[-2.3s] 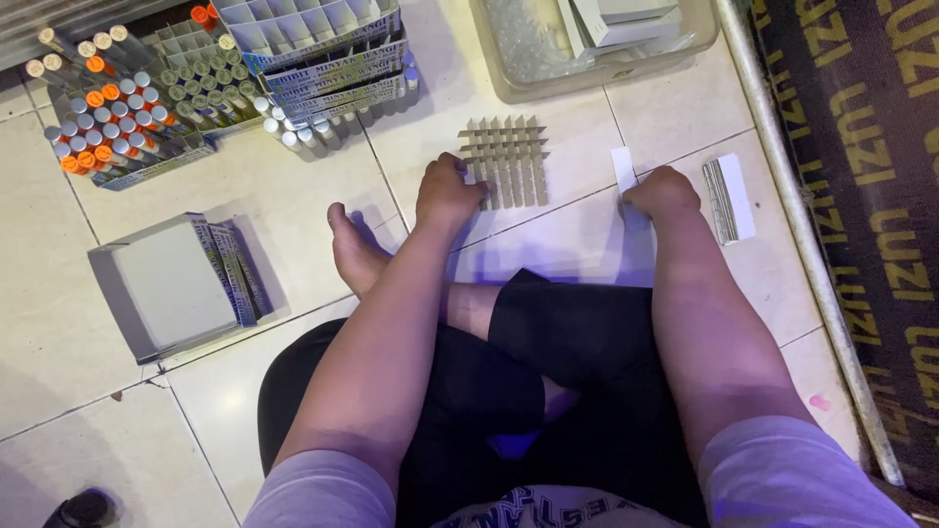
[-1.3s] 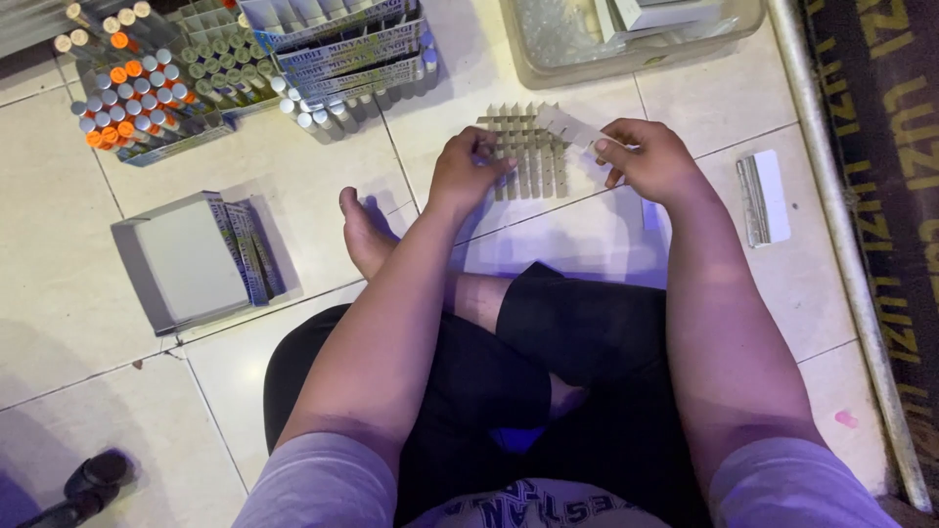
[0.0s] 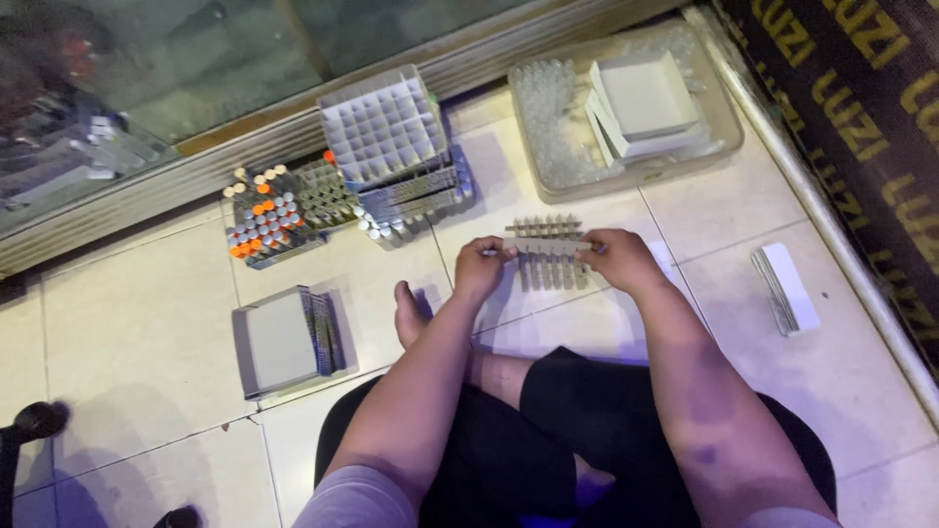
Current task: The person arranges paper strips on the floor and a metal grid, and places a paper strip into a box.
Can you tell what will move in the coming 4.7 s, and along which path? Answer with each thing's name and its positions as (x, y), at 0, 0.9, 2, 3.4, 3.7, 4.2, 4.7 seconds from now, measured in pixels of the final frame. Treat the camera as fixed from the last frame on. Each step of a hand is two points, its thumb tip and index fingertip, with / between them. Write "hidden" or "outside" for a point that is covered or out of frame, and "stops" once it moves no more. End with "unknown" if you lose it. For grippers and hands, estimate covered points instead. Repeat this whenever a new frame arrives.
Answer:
left hand: (512, 251)/(509, 248) (522, 272)/(504, 263) (524, 284)/(510, 273) (524, 284)/(510, 271) (524, 285)/(510, 272) (524, 285)/(506, 266) (523, 283)/(502, 261)

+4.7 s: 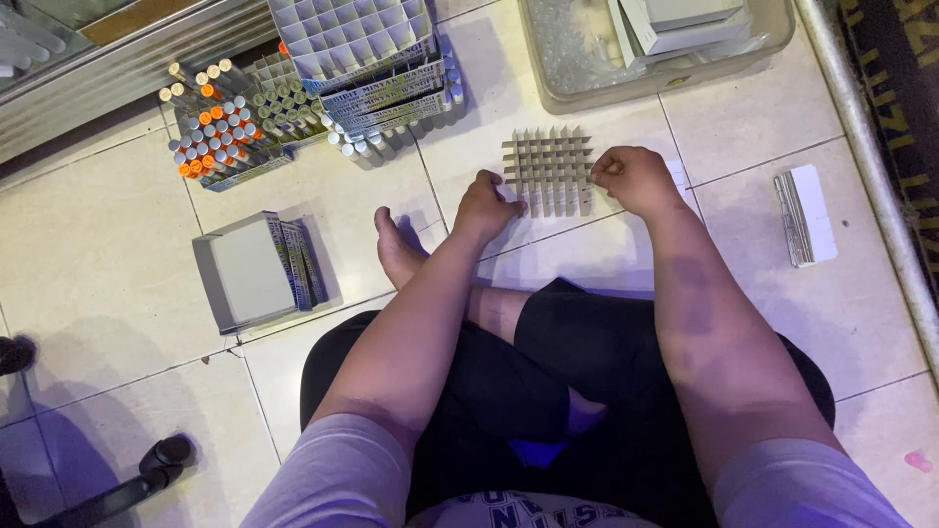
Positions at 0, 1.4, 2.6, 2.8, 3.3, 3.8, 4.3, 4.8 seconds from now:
slotted paper strip: (676, 176) (673, 202) (695, 207) (698, 207) (553, 204) (552, 173) (550, 179) (549, 185)
left hand: (522, 209)/(499, 184) (522, 209)/(530, 182) (510, 245)/(503, 229) (512, 235)/(504, 223) (533, 198)/(535, 186) (510, 179)/(510, 175) (502, 188)/(498, 179) (517, 213)/(504, 203)
right hand: (595, 178)/(595, 173) (666, 226)/(704, 210) (706, 204)/(720, 198) (746, 202)/(744, 205) (578, 196)/(577, 194) (591, 175)/(592, 162) (594, 181)/(592, 170) (594, 183)/(591, 174)

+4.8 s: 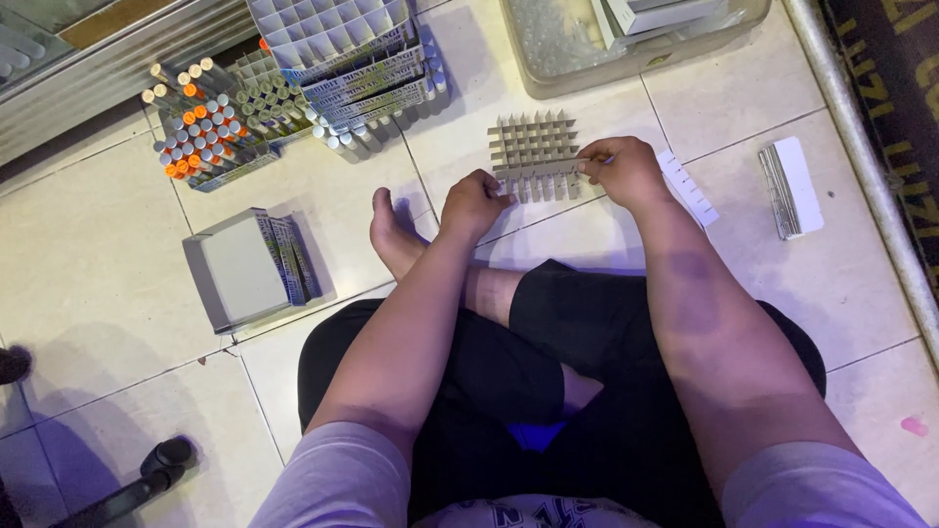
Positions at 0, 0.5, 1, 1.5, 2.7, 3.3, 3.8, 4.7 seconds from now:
right hand: (583, 167)/(580, 158) (583, 170)/(580, 159) (582, 170)/(579, 159) (580, 173)/(577, 161) (587, 176)/(582, 166) (587, 173)/(587, 165) (587, 174)/(586, 167) (674, 207)/(699, 199)

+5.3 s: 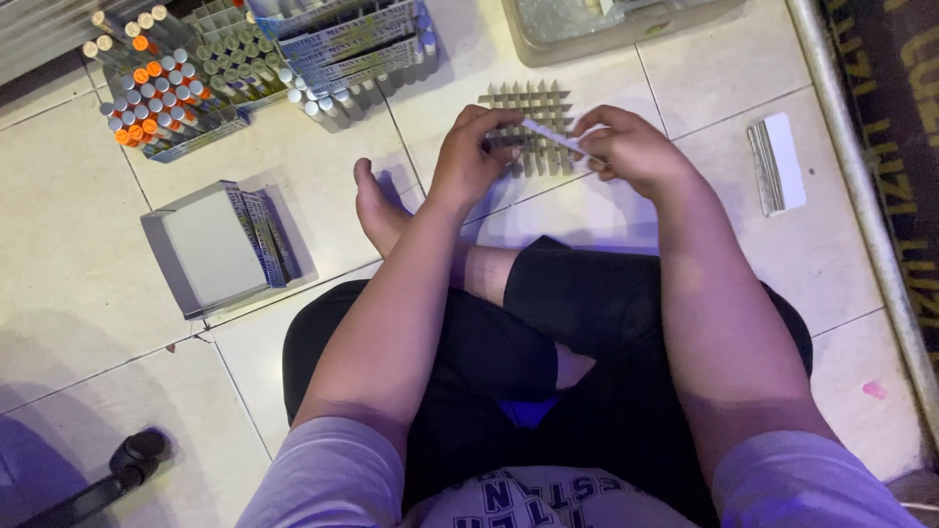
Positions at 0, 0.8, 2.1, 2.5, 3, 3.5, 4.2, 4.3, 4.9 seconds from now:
slotted paper strip: (555, 138) (548, 148) (540, 156) stops
left hand: (516, 151)/(519, 116) (500, 146)/(499, 145) (494, 169)/(492, 160) (488, 170)/(492, 159) (493, 173)/(492, 162) (490, 174)/(493, 164) (485, 171)/(495, 163) (477, 169)/(495, 164) (476, 164)/(496, 163)
right hand: (584, 145)/(574, 133) (586, 151)/(587, 147) (578, 157)/(580, 153) (578, 157)/(581, 151) (579, 162)/(580, 153) (581, 164)/(582, 154) (585, 168)/(588, 155) (587, 166)/(587, 155) (577, 154)/(587, 157)

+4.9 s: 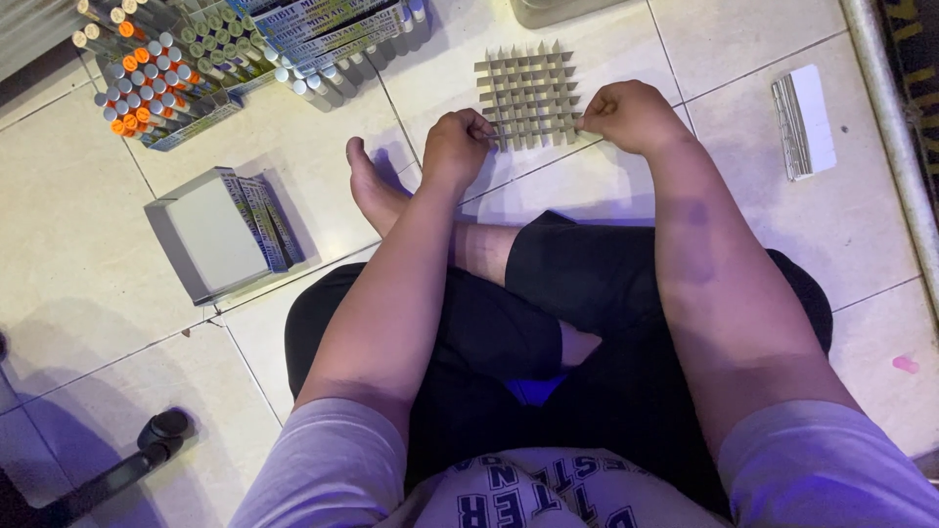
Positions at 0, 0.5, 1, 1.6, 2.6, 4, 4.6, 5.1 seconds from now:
cardboard divider grid: (527, 97) (528, 97) (529, 97) (525, 96) (525, 92) (530, 100) (523, 111) (525, 117)
left hand: (470, 139)/(491, 137) (470, 140)/(489, 143) (481, 137)/(483, 141) (491, 129)/(487, 126) (525, 168)/(535, 138) (501, 160)/(492, 159) (512, 151)/(500, 143) (522, 149)/(510, 139)
right hand: (577, 123)/(587, 126) (580, 124)/(588, 126) (580, 121)/(589, 124) (569, 108)/(545, 94) (560, 124)/(536, 112) (575, 80)/(569, 60) (561, 94)/(551, 89) (539, 100)/(539, 103)

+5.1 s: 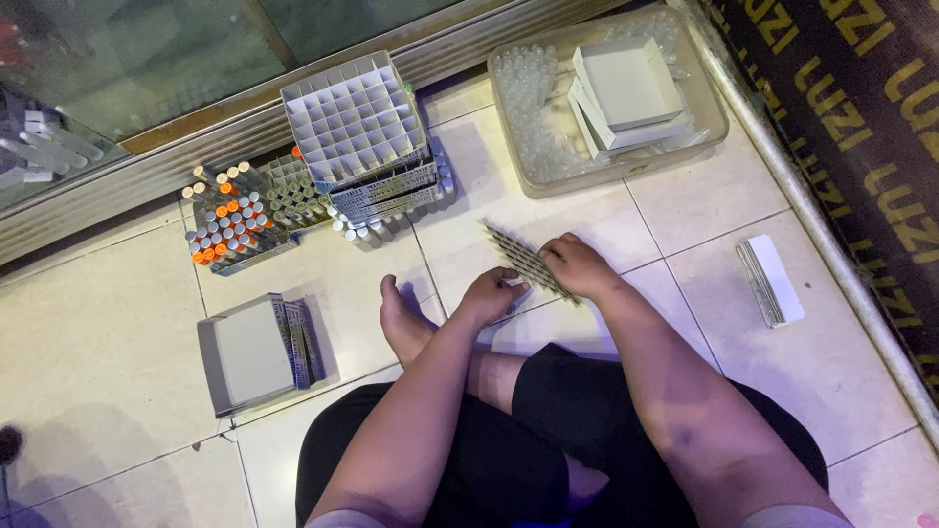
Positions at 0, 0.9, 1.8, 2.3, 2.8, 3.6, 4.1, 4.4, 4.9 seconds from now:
cardboard divider grid: (530, 263) (510, 265) (511, 248) (505, 248) (503, 243) (497, 244) (493, 251) (488, 256) (501, 255)
left hand: (527, 288)/(517, 278) (511, 273)/(510, 277) (509, 246)/(505, 245) (504, 247)/(509, 248) (503, 235)/(510, 241) (487, 228)/(507, 228) (474, 218)/(510, 226) (466, 221)/(501, 237) (482, 217)/(513, 238)
right hand: (541, 251)/(541, 251) (519, 286)/(519, 268) (517, 268)/(519, 244) (511, 267)/(515, 244) (518, 260)/(510, 268) (502, 262)/(507, 271) (500, 272)/(506, 279) (492, 277)/(494, 287) (507, 249)/(489, 286)

